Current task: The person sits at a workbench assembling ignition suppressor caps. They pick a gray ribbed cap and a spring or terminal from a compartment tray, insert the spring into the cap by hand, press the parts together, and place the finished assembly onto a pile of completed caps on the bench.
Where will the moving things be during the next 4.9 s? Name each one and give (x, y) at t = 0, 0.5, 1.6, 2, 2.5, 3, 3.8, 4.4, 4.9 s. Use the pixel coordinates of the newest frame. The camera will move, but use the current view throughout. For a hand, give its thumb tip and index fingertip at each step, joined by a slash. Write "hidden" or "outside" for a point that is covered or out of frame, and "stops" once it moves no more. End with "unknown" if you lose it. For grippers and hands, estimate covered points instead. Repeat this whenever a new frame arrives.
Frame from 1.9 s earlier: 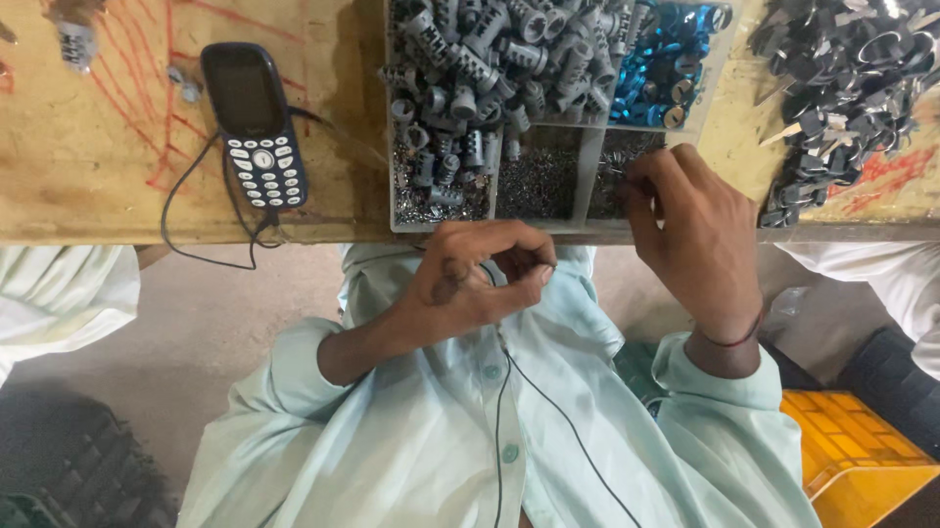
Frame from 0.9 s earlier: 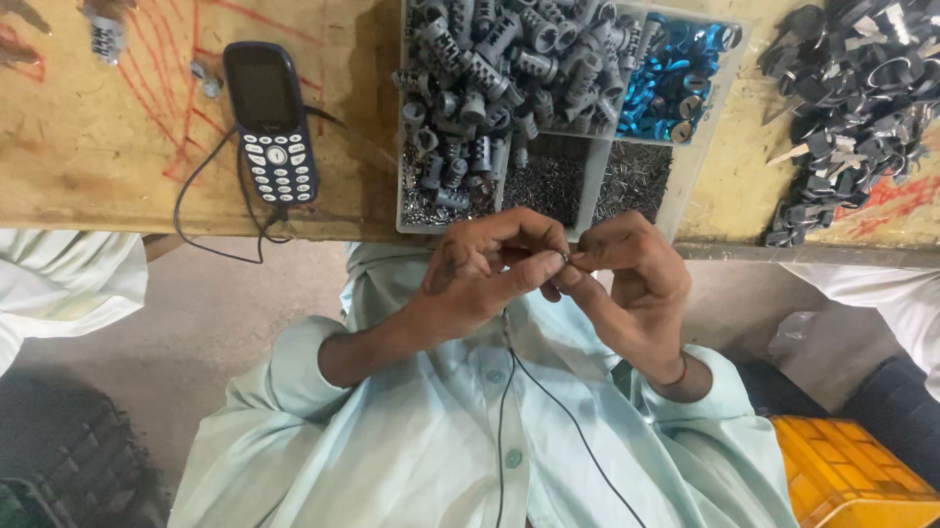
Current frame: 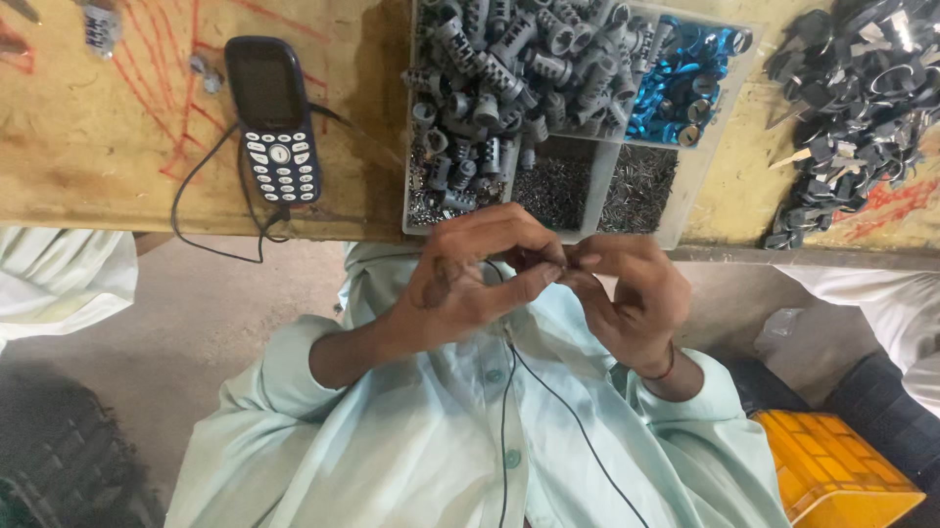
gray ribbed cylinder: hidden hidden hidden (561, 258) (544, 268) (549, 265) (552, 267) (529, 238) (528, 241)
shiny blue cap: hidden hidden hidden hidden hidden hidden (559, 263) (546, 241) (545, 243)
black-headed keys on a ring: hidden hidden hidden hidden hidden hidden hidden (801, 141) (819, 152)
left hand: (548, 278)/(558, 260) (538, 318)/(548, 300) (471, 283)/(477, 276) (528, 283)/(530, 277) (531, 283)/(521, 281) (541, 280)/(544, 255) (541, 285)/(553, 269) (537, 247)/(551, 222) (533, 252)/(548, 226)
right hand: (566, 261)/(588, 249) (565, 315)/(572, 305) (508, 215)/(517, 194) (559, 272)/(554, 242) (569, 268)/(544, 255) (550, 288)/(550, 244) (576, 268)/(586, 250) (786, 120)/(804, 112) (782, 121)/(807, 116)

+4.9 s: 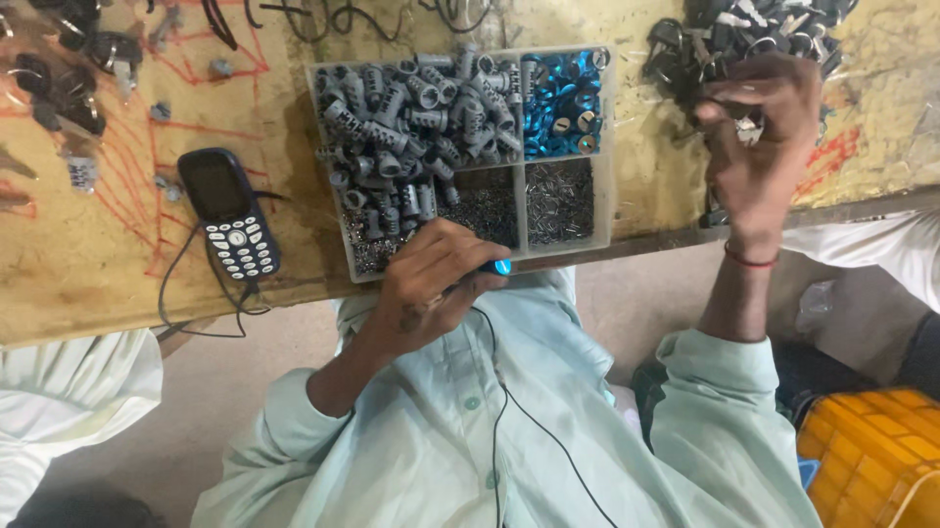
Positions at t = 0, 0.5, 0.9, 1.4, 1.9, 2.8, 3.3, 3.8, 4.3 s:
gray ribbed cylinder: (489, 268) hidden hidden hidden (625, 164) stops
shiny blue cap: (502, 267) (510, 274) (519, 298) (571, 237) (632, 166) stops
black-headed keys on a ring: (746, 129) (552, 273) (537, 291) (718, 172) (653, 184) stops
left hand: (500, 278)/(502, 250) (499, 280)/(512, 255) (514, 314)/(516, 287) (465, 279)/(456, 248) (416, 275)/(429, 247) (443, 268)/(443, 245) (510, 271)/(512, 248) (504, 278)/(507, 256) (503, 269)/(502, 252)
right hand: (707, 110)/(726, 100) (561, 278)/(548, 253) (552, 310)/(526, 247) (683, 200)/(712, 148) (500, 233)/(499, 215) (528, 213)/(528, 206) (537, 250)/(535, 248) (530, 260)/(527, 253) (531, 255)/(540, 244)

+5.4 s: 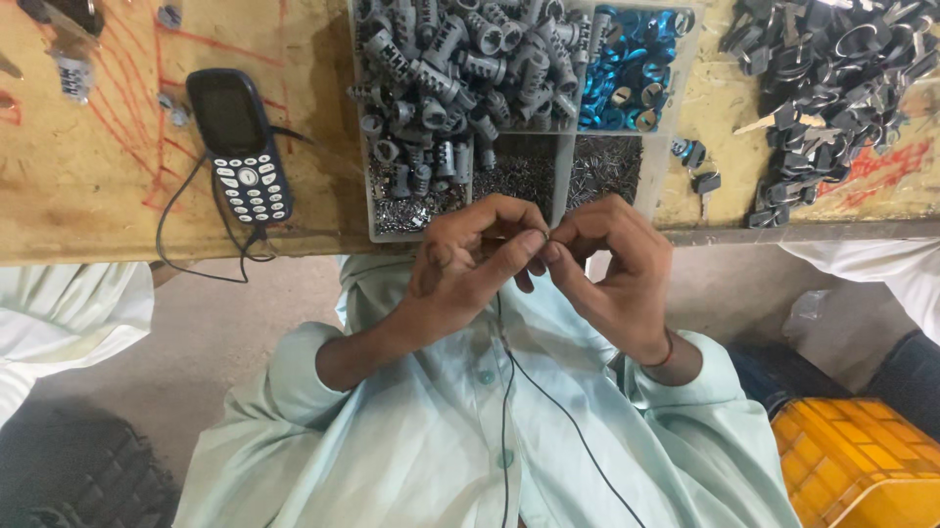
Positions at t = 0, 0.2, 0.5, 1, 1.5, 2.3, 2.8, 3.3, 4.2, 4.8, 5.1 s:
gray ribbed cylinder: (680, 148) (680, 148) (680, 148) (680, 148) (680, 148) (680, 148) (680, 148) (680, 148) (680, 148) (544, 201) (552, 201)
gray ribbed cylinder: (486, 157) (486, 157) (486, 157) (486, 157) (486, 157) (527, 260) (520, 251) (532, 248) (523, 266) (522, 264) hidden
shiny blue cap: (686, 151) (686, 151) (686, 151) (686, 151) (686, 151) (686, 151) (686, 151) (686, 151) (686, 151) (547, 210) hidden
shiny blue cap: hidden hidden hidden hidden hidden hidden hidden (671, 88) (540, 264) (539, 260) hidden
black-headed keys on a ring: (702, 173) (702, 173) (702, 173) (702, 173) (702, 173) (702, 173) (702, 173) (706, 175) (711, 178) (565, 243) (565, 242)
left hand: (535, 240)/(543, 232) (528, 244)/(535, 234) (530, 251)/(531, 234) (514, 276)/(517, 264) (505, 270)/(515, 265) (524, 264)/(518, 262) (525, 265)/(518, 231) (522, 267)/(538, 257) (542, 272)/(542, 244) (529, 270)/(536, 237) (547, 268)/(549, 229)
right hand: (550, 248)/(566, 239) (546, 253)/(560, 245) (547, 253)/(564, 242) (537, 278)/(545, 267) (526, 187)/(536, 175) (565, 246)/(543, 232) (523, 259)/(531, 217) (691, 102)/(690, 93) (689, 200)/(715, 181) (552, 271)/(593, 234) (544, 280)/(574, 222)

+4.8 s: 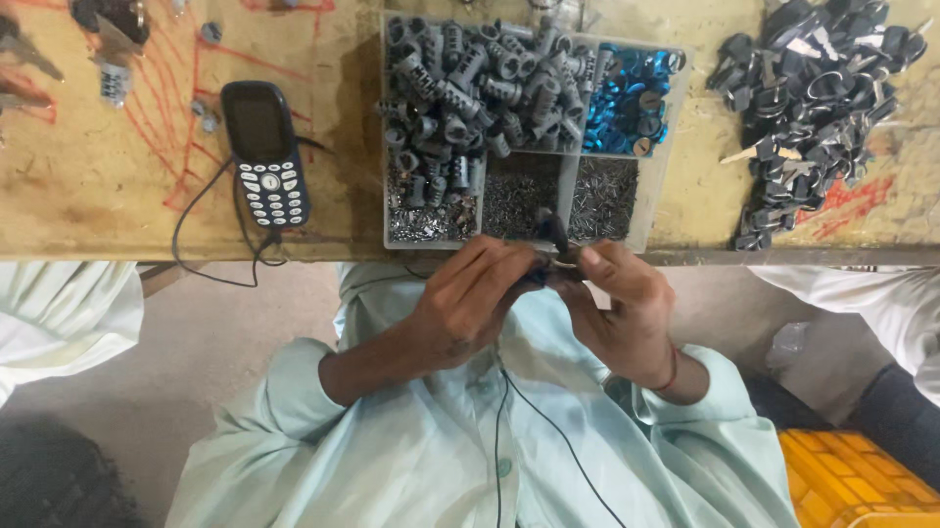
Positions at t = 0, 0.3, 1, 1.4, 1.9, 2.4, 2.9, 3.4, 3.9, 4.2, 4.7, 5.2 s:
left hand: (527, 286)/(536, 253) (546, 284)/(548, 247) (446, 247)/(458, 226) (421, 253)/(445, 222) (451, 250)/(460, 229) (526, 251)/(531, 232) (529, 268)/(533, 246) (522, 269)/(524, 255) (532, 269)/(536, 254) (530, 275)/(536, 266) (527, 289)/(533, 274) (526, 287)/(530, 274)
right hand: (548, 289)/(590, 253) (541, 297)/(570, 242) (542, 224)/(547, 211) (536, 213)/(541, 205) (530, 227)/(535, 216) (561, 245)/(549, 248) (545, 261)/(553, 246) (591, 226)/(601, 214) (585, 256)/(597, 244) (550, 283)/(561, 273) (553, 286)/(559, 280) (550, 299)/(559, 287)

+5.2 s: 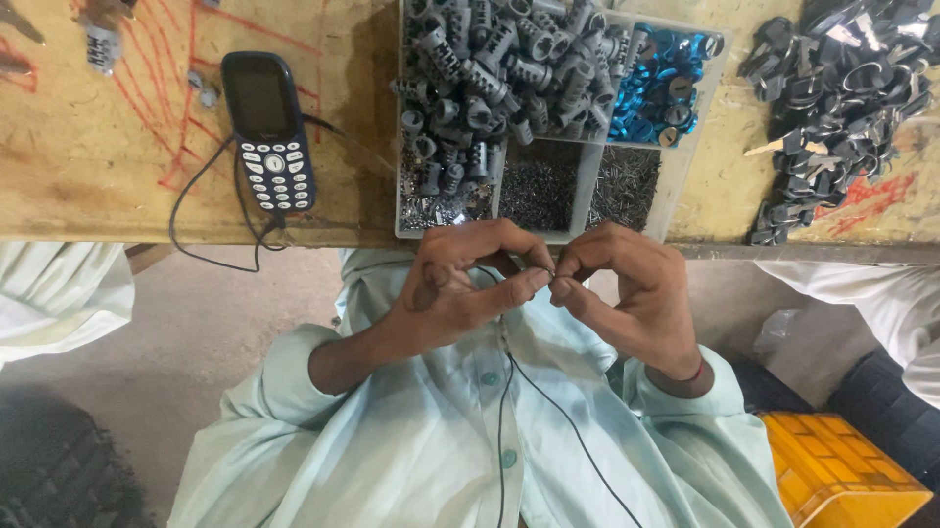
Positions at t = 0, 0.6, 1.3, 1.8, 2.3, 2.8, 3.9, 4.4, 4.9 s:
left hand: (536, 278)/(540, 264) (518, 298)/(524, 285) (522, 290)/(526, 284) (524, 276)/(515, 269) (522, 272)/(511, 268) (514, 264)/(509, 255) (531, 281)/(530, 251) (543, 288)/(549, 276) (543, 283)/(547, 271)
right hand: (558, 289)/(568, 277) (537, 298)/(548, 287) (548, 263)/(549, 240) (547, 267)/(545, 237) (546, 257)/(546, 241) (551, 265)/(535, 253) (544, 288)/(551, 253) (643, 122)/(659, 110) (673, 103)/(690, 92)

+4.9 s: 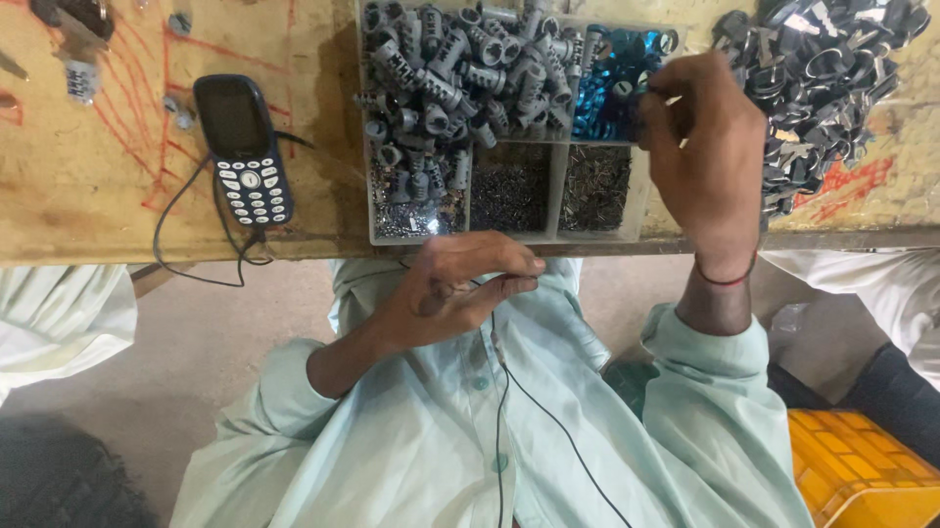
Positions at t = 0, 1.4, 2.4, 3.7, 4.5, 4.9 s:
shiny blue cap: hidden (638, 116) hidden (524, 269) (527, 255) (590, 244)
black-headed keys on a ring: hidden hidden hidden (722, 121) (556, 254) (617, 231)
left hand: (530, 285)/(532, 273) (526, 289)/(530, 275) (541, 297)/(552, 265) (517, 287)/(526, 259) (503, 265)/(524, 240) (523, 272)/(528, 227)
right hand: (646, 102)/(661, 90) (643, 120)/(642, 100) (547, 275)/(549, 240) (728, 140)/(739, 120) (571, 263)/(570, 244) (607, 240)/(592, 186)

